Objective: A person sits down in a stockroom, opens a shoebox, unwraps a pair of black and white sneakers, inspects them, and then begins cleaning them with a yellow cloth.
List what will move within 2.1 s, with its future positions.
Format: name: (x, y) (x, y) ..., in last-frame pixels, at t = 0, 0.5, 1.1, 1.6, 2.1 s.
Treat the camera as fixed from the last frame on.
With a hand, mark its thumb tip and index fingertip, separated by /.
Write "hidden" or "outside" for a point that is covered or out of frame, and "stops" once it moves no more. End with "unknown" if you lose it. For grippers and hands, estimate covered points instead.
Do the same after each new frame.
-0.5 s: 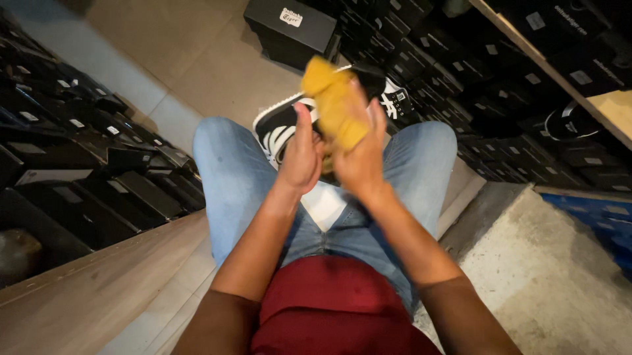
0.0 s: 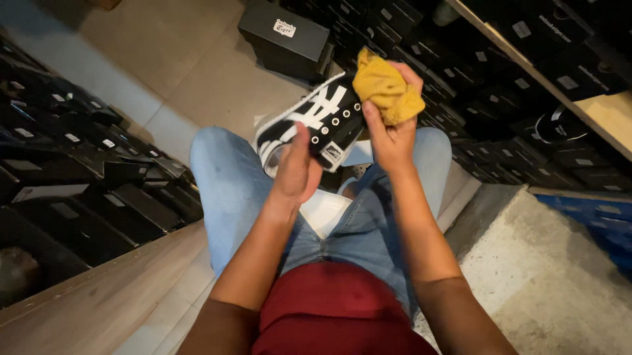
black sneaker with white stripes: (322, 118) (320, 109) (306, 111) (307, 108) (312, 111)
yellow cloth: (386, 89) (374, 62) (346, 119) (337, 139) (351, 134)
left hand: (304, 129)/(333, 118) (269, 112)/(319, 91) (272, 143)/(310, 121) (287, 152)/(323, 133) (278, 150)/(328, 128)
right hand: (369, 108)/(395, 72) (356, 110)/(365, 100) (331, 145)/(336, 130) (337, 164)/(331, 154) (353, 156)/(351, 136)

